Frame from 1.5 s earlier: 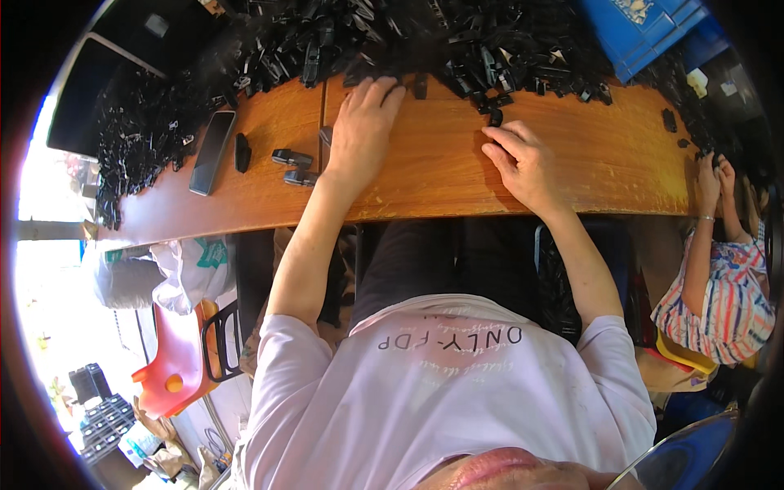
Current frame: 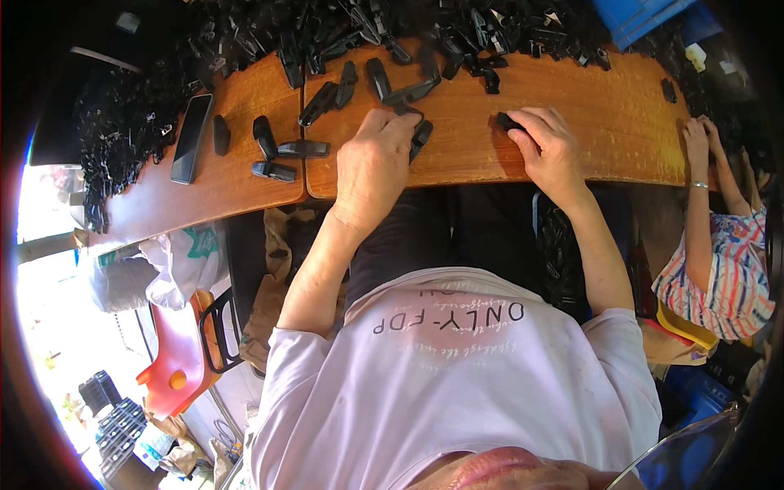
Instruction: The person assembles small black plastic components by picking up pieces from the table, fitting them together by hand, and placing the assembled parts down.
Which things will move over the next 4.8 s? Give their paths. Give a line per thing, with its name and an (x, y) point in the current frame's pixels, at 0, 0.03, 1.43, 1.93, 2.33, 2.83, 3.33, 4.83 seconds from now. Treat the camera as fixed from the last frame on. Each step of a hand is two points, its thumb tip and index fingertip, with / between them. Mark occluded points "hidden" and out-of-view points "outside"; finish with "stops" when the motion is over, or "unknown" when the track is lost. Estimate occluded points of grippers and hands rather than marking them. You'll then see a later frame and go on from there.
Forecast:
black plastic clip: (265, 137) (265, 137) (265, 137) (265, 137) (265, 137) (265, 137) (265, 137) (227, 110)
black plastic clip: (419, 136) (419, 135) (402, 152) (311, 150) (306, 139) stops
black plastic clip: (414, 92) (414, 92) (414, 92) (418, 89) (433, 115) (431, 144) (428, 142) (266, 102)
small black plastic piece: (507, 122) (507, 122) (419, 146) hidden hidden hidden hidden hidden
small black plastic piece: hidden hidden hidden (448, 117) (494, 122) (453, 144) (439, 140) hidden
left hand: (410, 131)/(415, 117) (408, 130)/(413, 117) (386, 161)/(398, 132) (388, 109)/(401, 79) (426, 129)/(426, 106) (419, 150)/(433, 124) (425, 154)/(438, 124) (264, 111)/(257, 96)
right hand: (513, 132)/(512, 113) (513, 131)/(512, 113) (423, 153)/(427, 139) (449, 127)/(451, 113) (490, 132)/(498, 122) (458, 153)/(464, 138) (444, 153)/(455, 150) (473, 121)/(476, 107)

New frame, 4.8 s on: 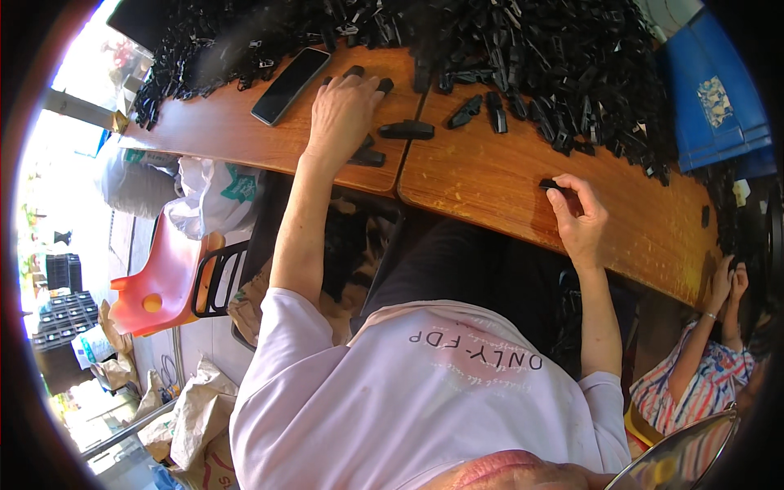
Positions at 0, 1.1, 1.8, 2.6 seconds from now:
black plastic clip: (464, 111) (495, 140) (480, 172) (389, 144)
small black plastic piece: (550, 185) (550, 183) (506, 180) hidden
left hand: (377, 95)/(375, 77) (480, 151)/(490, 130) (477, 178)/(494, 146) (467, 119)/(479, 96)
right hand: (552, 190)/(558, 179) (548, 190)/(555, 180) (512, 192)/(520, 180) (558, 156)/(564, 140)

